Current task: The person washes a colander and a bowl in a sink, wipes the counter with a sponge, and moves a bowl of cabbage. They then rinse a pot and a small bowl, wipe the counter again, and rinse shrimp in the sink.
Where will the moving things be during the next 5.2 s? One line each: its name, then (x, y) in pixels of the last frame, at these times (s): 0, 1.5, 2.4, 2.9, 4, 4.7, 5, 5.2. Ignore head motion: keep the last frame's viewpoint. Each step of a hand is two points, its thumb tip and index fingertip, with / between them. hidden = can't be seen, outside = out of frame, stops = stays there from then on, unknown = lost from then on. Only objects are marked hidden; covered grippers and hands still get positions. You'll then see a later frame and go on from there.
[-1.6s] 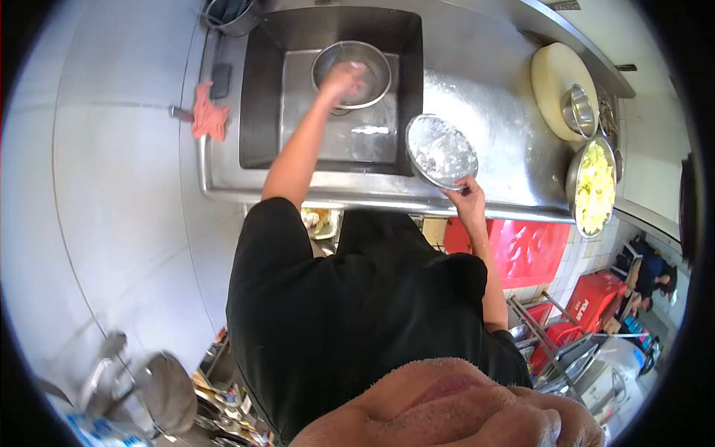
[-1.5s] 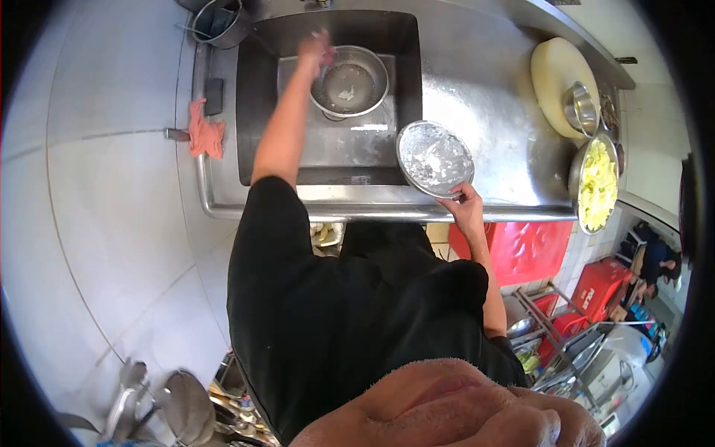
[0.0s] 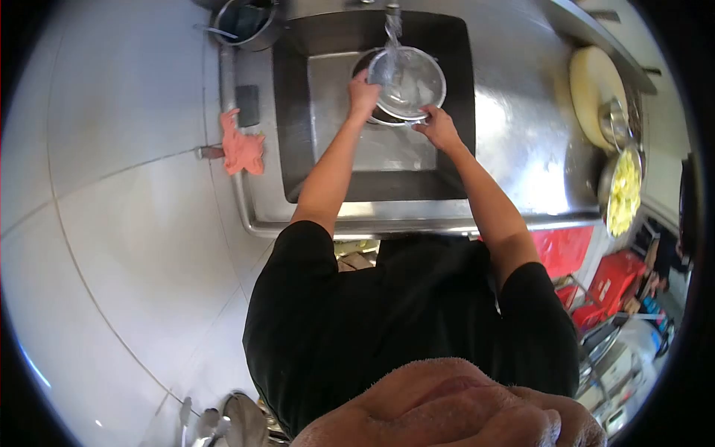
steel mixing bowl: (407, 83) (414, 83) (400, 85) (403, 97) (407, 101) (421, 111) (409, 87) (414, 78)
blue sponge: (380, 69) (422, 105) (458, 137) (383, 116) hidden (429, 79) (413, 64) (451, 80)
left hand: (375, 86)/(373, 69) (419, 107)/(417, 97) (381, 96)/(379, 96) (380, 123)/(373, 116) (382, 117)/(382, 100) (386, 94)/(386, 92) (395, 66)/(400, 69) (382, 58)/(393, 57)
right hand: (413, 127)/(420, 111) (426, 82)/(416, 88) (464, 129)/(462, 123) (393, 126)/(395, 115) (416, 97)/(410, 83) (433, 103)/(424, 84) (407, 78)/(427, 57) (445, 80)/(445, 77)

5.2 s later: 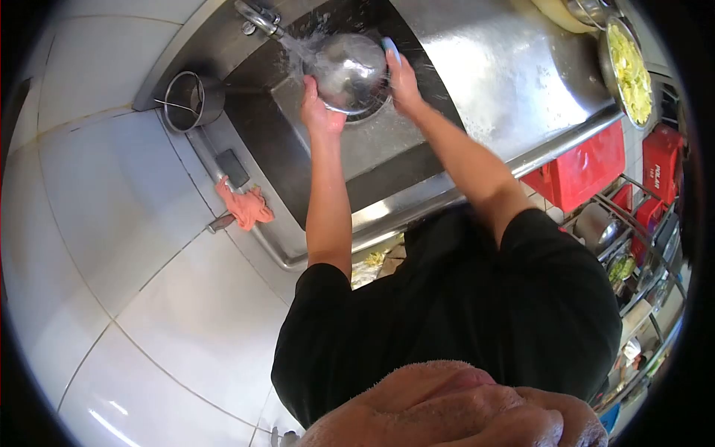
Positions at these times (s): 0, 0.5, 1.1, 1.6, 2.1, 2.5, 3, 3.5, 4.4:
steel mixing bowl: (347, 74) (312, 64) (458, 33) hidden hidden hidden hidden hidden hidden
perforated steel colander: (355, 103) (355, 103) (355, 103) (355, 103) (355, 103) (355, 103) (355, 103) (349, 91) (318, 103)
blue sponge: (390, 50) (446, 67) (465, 72) (479, 76) (479, 76) (479, 76) (479, 76) (471, 77) (339, 104)
left hand: (305, 75)/(318, 65) (344, 88)/(331, 84) (481, 48)/(474, 35) (458, 123)/(452, 116) (457, 174)/(452, 168) (432, 194)/(428, 189) (391, 128)/(374, 120) (362, 83)/(354, 81) (315, 111)/(309, 108)
right hand: (379, 56)/(381, 51) (444, 81)/(453, 56) (488, 72)/(505, 20) unknown

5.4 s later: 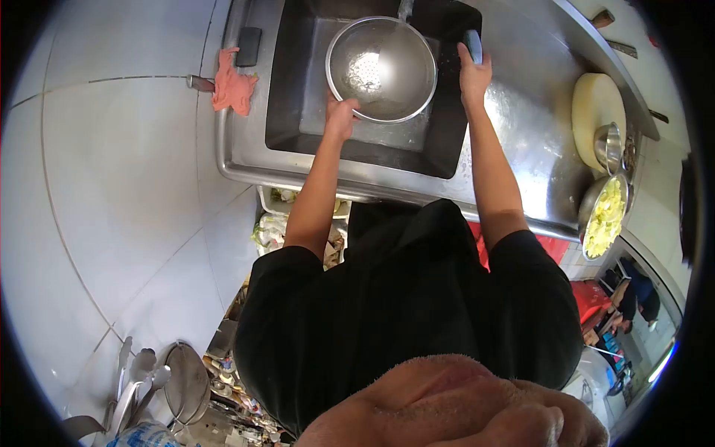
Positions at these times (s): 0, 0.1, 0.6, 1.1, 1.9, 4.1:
perforated steel colander: (381, 69) (385, 73) (382, 89) (404, 57) (448, 78) hidden
blue sponge: (473, 47) (443, 40) (432, 73) (420, 102) (509, 153) (509, 153)
left hand: (357, 104)/(343, 80) (361, 108)/(342, 81) (358, 116)/(335, 88) (363, 61)/(361, 27) (421, 48)/(417, 35) unknown
right hand: (458, 45)/(470, 47) (430, 45)/(449, 37) (414, 99)/(404, 85) (427, 111)/(428, 95) (441, 143)/(443, 131) unknown

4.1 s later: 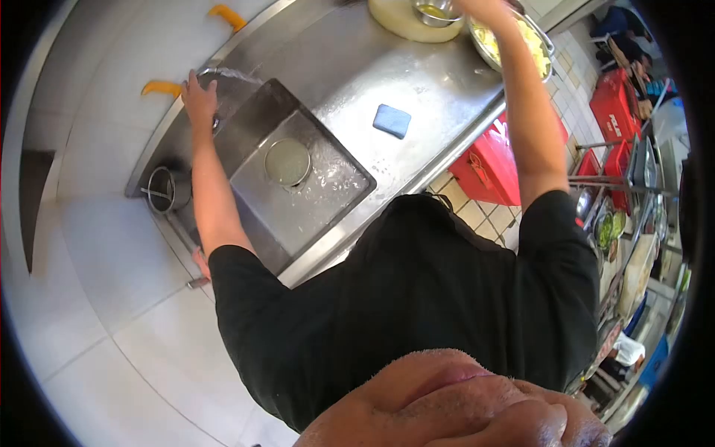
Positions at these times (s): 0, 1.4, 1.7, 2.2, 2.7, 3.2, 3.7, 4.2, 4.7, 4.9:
small steel bowl with egg: hidden (373, 51) (340, 125) (325, 147) (314, 160) (314, 168) (310, 158) (318, 155) (317, 150) (323, 150)

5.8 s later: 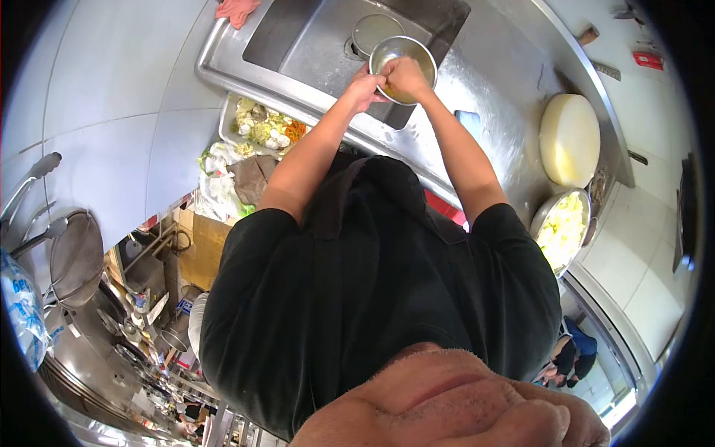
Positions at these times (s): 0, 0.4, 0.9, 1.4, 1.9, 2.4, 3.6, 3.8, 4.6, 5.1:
blue sponge: (468, 123) (468, 123) (470, 121) (532, 204) (463, 73) (508, 111) (401, 128) (372, 112) (401, 96) (471, 131)
small steel bowl with egg: (402, 70) (404, 72) (389, 69) (343, 78) (349, 68) (342, 74) (314, 125) (307, 130) (280, 135) (239, 191)
left hand: (385, 85)/(381, 62) (387, 87)/(385, 64) (369, 84)/(369, 66) (326, 96)/(328, 84) (331, 89)/(332, 76) (326, 95)/(328, 83) (299, 153)/(299, 133) (295, 160)/(295, 137) (275, 162)/(279, 149) (244, 214)/(246, 204)
right hand: (387, 76)/(387, 73) (420, 17)/(429, 21) (457, 118)/(469, 106) (529, 192)/(536, 208) (462, 85)/(470, 73) (495, 110)/(511, 108) (397, 134)/(404, 120) (373, 116)/(376, 101) (410, 99)/(410, 82) (462, 123)/(482, 115)

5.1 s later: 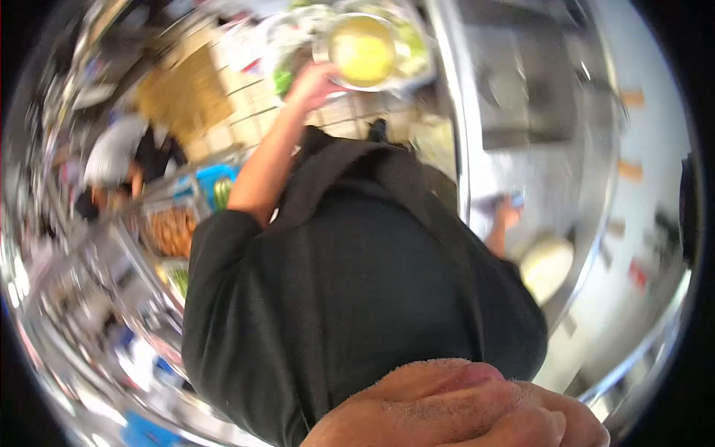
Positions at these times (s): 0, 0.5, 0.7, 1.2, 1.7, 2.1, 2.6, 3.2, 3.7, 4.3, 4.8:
blue sponge: (515, 202) (493, 196) (492, 196) (483, 200) hidden hidden hidden hidden hidden hidden hidden
small steel bowl with egg: (361, 50) (246, 80) (239, 77) (243, 70) (198, 83) (165, 77) (131, 26) hidden hidden hidden hidden
left hand: (340, 70)/(347, 66) (231, 104)/(238, 86) (229, 102)/(236, 84) (231, 96)/(238, 85) (190, 107)/(194, 89) (144, 98)/(158, 86) (159, 143)/(162, 146) (135, 129)/(138, 128) (130, 119)/(133, 120) (127, 111)/(129, 114) (131, 112)/(133, 115)
right hand: (510, 191)/(522, 201) (483, 189)/(501, 203) (483, 190)/(501, 203) (480, 187)/(501, 201) (227, 76)/(239, 73) (175, 89)/(179, 85) (134, 37)/(139, 35) unknown

